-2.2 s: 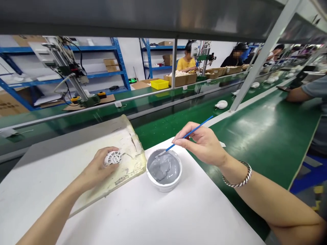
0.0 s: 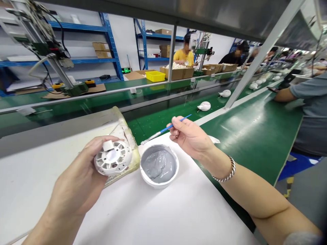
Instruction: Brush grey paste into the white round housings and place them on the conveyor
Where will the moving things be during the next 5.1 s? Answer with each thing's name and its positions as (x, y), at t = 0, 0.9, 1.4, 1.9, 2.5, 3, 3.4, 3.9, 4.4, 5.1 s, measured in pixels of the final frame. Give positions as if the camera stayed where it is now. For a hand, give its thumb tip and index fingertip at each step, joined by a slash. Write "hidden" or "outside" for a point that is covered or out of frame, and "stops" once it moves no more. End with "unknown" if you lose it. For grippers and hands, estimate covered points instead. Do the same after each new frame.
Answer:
blue-handled brush: (166, 129) (169, 132) (196, 115) (204, 116) (210, 117) (169, 176) (157, 174) (221, 140) (208, 133) (186, 161)
white round housing: (113, 157) (124, 162) (122, 165) (120, 165) (120, 170) (124, 175) (122, 183) hidden hidden hidden
white round housing: (205, 106) (205, 106) (205, 106) (205, 106) (205, 106) (205, 106) (205, 106) (205, 106) (205, 106) (166, 122)
left hand: (103, 138)/(116, 140) (127, 157)/(126, 143) (126, 154)/(126, 148) (122, 152)/(121, 147) (123, 161)/(118, 155) (137, 178)/(127, 160) (140, 184)/(131, 168) unknown
right hand: (172, 118)/(174, 124) (158, 133)/(165, 133) (194, 108)/(200, 113) (198, 112)/(206, 114) (204, 113)/(206, 115) (160, 173)/(148, 182) (152, 182)/(140, 196) (201, 136)/(200, 130) (196, 136)/(197, 133) (179, 161)/(179, 166)

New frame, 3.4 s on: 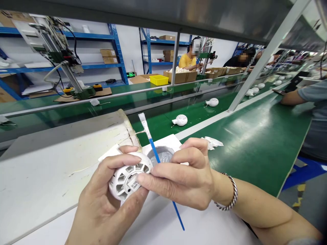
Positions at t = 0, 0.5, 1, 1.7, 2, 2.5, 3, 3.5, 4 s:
blue-handled brush: (162, 170) (221, 141) (210, 135) (189, 161) (190, 149) (181, 141) (181, 142) (180, 141) (179, 134)
white round housing: (181, 120) (181, 120) (181, 120) (172, 124) (163, 121) (137, 122) (144, 130) (150, 134) (142, 142)
right hand: (158, 178)/(147, 189) (203, 137)/(201, 131) (199, 137)/(199, 135) (182, 161)/(182, 165) (183, 152)/(185, 152) (184, 133)/(184, 139) (183, 138)/(186, 139) (184, 135)/(185, 138) (184, 126)/(183, 130)

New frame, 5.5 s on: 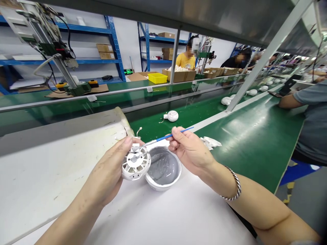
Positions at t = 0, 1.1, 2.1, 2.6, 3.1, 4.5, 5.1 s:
blue-handled brush: (166, 137) (184, 171) (223, 160) (203, 138) (190, 151) (183, 137) (171, 135)
white round housing: (136, 163) (147, 180) hidden hidden hidden hidden hidden
white round housing: (172, 116) (172, 116) (172, 116) (172, 116) (151, 125) (147, 146) (133, 166)
left hand: (134, 137)/(141, 144) (140, 150)/(156, 155) unknown
right hand: (172, 127)/(172, 136) (166, 163)/(159, 165) (200, 147)/(187, 141) (194, 141)/(191, 139) (184, 154)/(179, 155) (188, 132)/(188, 134) (181, 127)/(184, 126)

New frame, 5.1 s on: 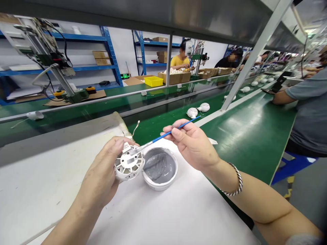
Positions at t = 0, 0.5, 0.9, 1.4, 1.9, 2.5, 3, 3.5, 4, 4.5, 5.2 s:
blue-handled brush: (165, 135) (198, 175) (234, 155) (168, 162) (177, 171) (182, 145) (172, 148) (174, 141) (179, 132) (190, 140) (174, 164)
white round housing: (129, 163) (129, 166) (128, 170) (139, 202) (142, 171) (138, 164) (136, 163) (138, 162) (136, 165) (135, 166) hidden
left hand: (127, 139)/(133, 144) (127, 140)/(136, 148) (124, 140)/(140, 150) (136, 161)/(153, 174) (153, 164)/(149, 153) (127, 145)/(139, 145) (125, 147)/(133, 143) (124, 144)/(129, 142) (132, 148)/(141, 146) (137, 159)/(139, 148) unknown
right hand: (173, 128)/(176, 126) (180, 173)/(178, 191) (214, 155)/(187, 157) (160, 180)/(149, 183) (163, 167)/(156, 170) (179, 149)/(171, 149) (173, 144)/(171, 145) (180, 133)/(182, 137) (187, 125)/(187, 126) (196, 137)/(195, 135) (165, 174)/(157, 180)

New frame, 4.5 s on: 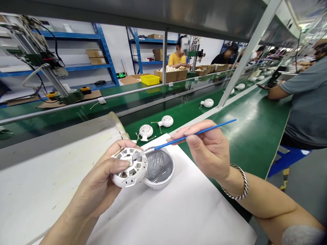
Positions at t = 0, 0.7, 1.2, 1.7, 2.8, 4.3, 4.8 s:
blue-handled brush: (184, 138) (169, 163) (198, 145) (195, 136) (170, 146) (165, 127) (161, 136)
white round housing: (146, 131) (146, 131) (146, 131) (146, 131) (114, 146) (116, 158) (121, 165)
right hand: (190, 135)/(189, 133) (160, 173)/(152, 180) (189, 143)/(178, 143) (192, 137)/(180, 140) (167, 149)/(162, 151) (172, 119)/(174, 122) (164, 131)/(166, 131)

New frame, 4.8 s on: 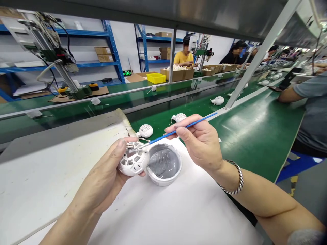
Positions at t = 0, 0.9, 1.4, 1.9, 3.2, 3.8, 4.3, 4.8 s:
blue-handled brush: (173, 133) (217, 128) (197, 151) (183, 153) (182, 139) (177, 137) (159, 117) (147, 131)
white round housing: (133, 159) (140, 162) hidden hidden hidden hidden hidden hidden
white round housing: (146, 130) (146, 130) (146, 130) (146, 130) (115, 148) (117, 156) (124, 164) (122, 169)
left hand: (129, 141)/(140, 140) (145, 160)/(141, 147) unknown
right hand: (176, 128)/(177, 128) (221, 126)/(222, 124) (189, 153)/(186, 155) (179, 154)/(175, 157) (186, 135)/(187, 133) (183, 130)/(185, 133) (171, 110)/(172, 112) (155, 119)/(158, 123)

